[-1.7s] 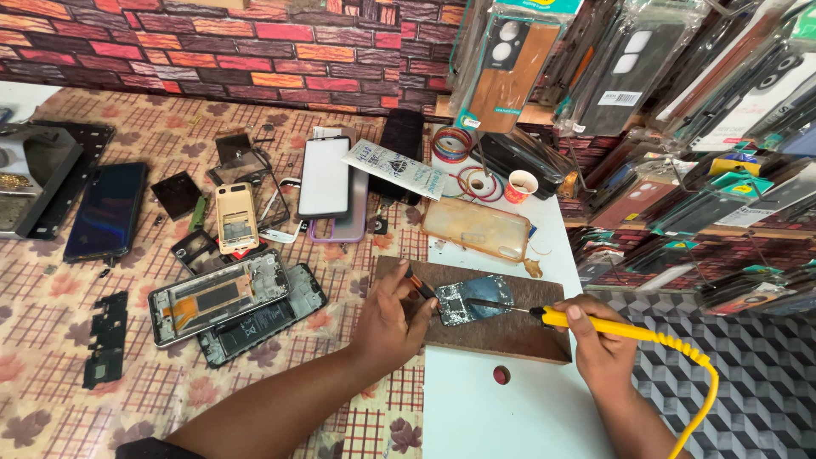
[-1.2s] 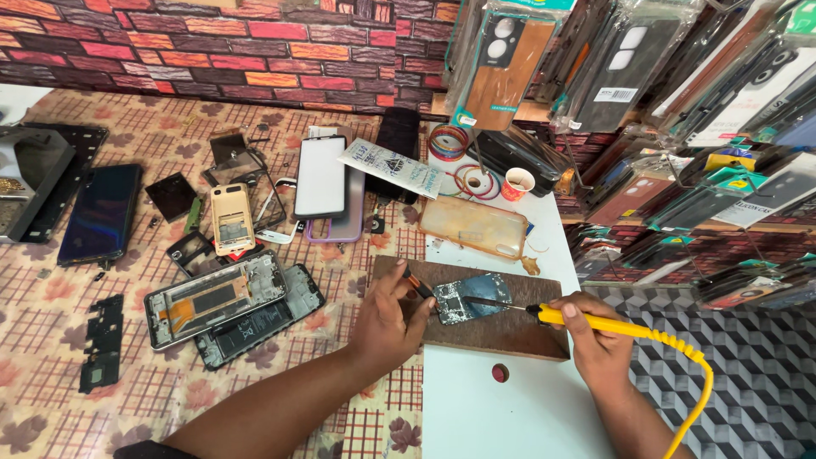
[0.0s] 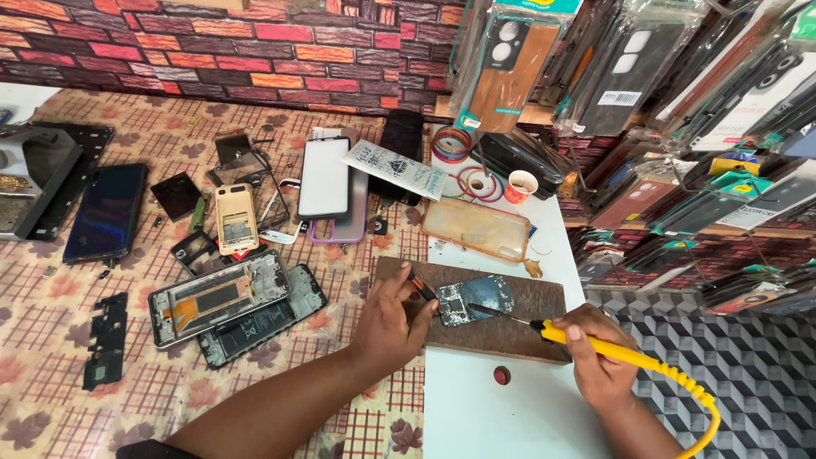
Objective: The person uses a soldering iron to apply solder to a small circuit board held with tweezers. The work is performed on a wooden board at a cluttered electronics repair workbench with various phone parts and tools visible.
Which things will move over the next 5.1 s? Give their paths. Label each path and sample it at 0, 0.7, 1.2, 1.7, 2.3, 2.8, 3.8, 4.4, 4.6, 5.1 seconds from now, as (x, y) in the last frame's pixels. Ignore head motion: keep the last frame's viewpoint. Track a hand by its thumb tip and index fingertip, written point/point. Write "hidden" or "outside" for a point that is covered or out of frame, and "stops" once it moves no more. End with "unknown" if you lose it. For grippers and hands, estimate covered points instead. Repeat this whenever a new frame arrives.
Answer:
yellow soldering iron: (564, 337) (559, 337) (558, 337) (566, 336) (561, 338) (541, 363) (554, 353) (575, 316) stops
right hand: (572, 328)/(565, 330) (566, 328)/(561, 329) (563, 328)/(561, 330) (575, 326)/(567, 328) (567, 328)/(562, 329) (541, 362)/(541, 357) (556, 345)/(555, 343) (589, 300)/(576, 305) stops

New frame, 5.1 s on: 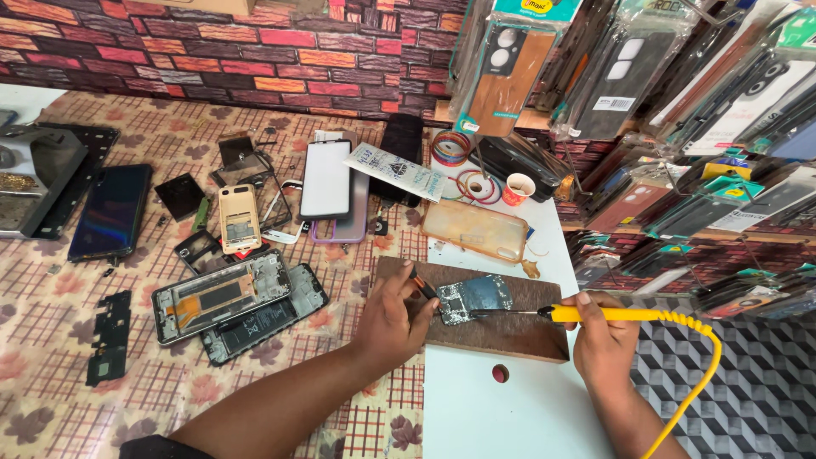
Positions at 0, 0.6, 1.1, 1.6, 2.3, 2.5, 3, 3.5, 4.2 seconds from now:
yellow soldering iron: (571, 314) (571, 317) (564, 333) (569, 330) (569, 329) (569, 329) (551, 362) (580, 321) (569, 322)
right hand: (584, 298)/(572, 303) (580, 302)/(569, 308) (575, 323)/(565, 325) (582, 320)/(574, 321) (581, 319)/(571, 320) (580, 319)/(570, 320) (554, 353)/(556, 353) (599, 306)/(590, 308) (582, 309)/(572, 311)

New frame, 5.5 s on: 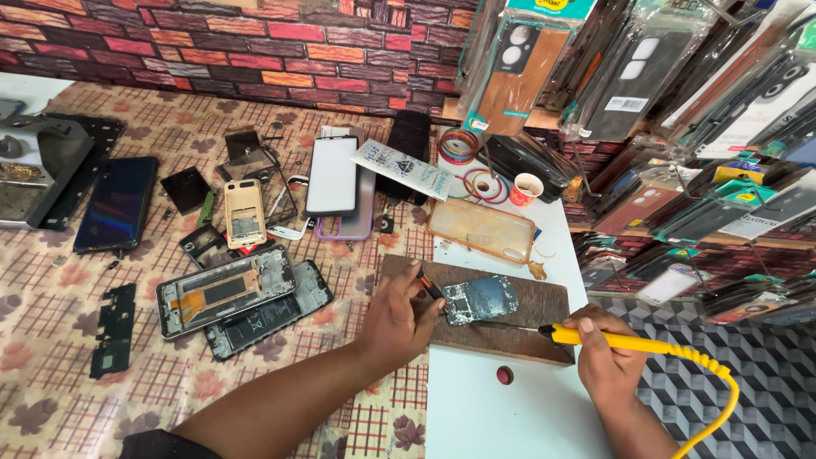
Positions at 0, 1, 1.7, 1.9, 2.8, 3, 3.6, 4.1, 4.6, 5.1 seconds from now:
yellow soldering iron: (574, 337) (548, 383) (571, 330) (570, 331) (569, 335) (575, 327) (570, 329) (559, 354) (569, 334) (566, 336)
right hand: (585, 326)/(575, 326) (548, 379)/(550, 377) (585, 319)/(577, 318) (582, 319)/(573, 320) (579, 322)/(570, 326) (588, 313)/(574, 317) (583, 315)/(572, 317) (568, 347)/(562, 349) (583, 323)/(571, 323) (578, 325)/(565, 325)

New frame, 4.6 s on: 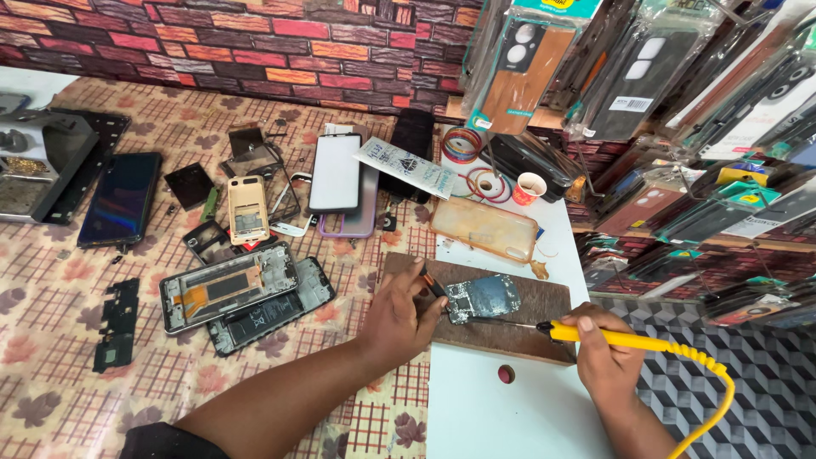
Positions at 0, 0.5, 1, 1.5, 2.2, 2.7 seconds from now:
yellow soldering iron: (571, 334) (568, 336) (553, 370) (563, 355) (563, 344) (559, 349)
right hand: (585, 323)/(573, 323) (580, 325)/(567, 325) (552, 367)/(552, 361) (573, 347)/(564, 346) (572, 332)/(562, 332) (566, 339)/(557, 339)

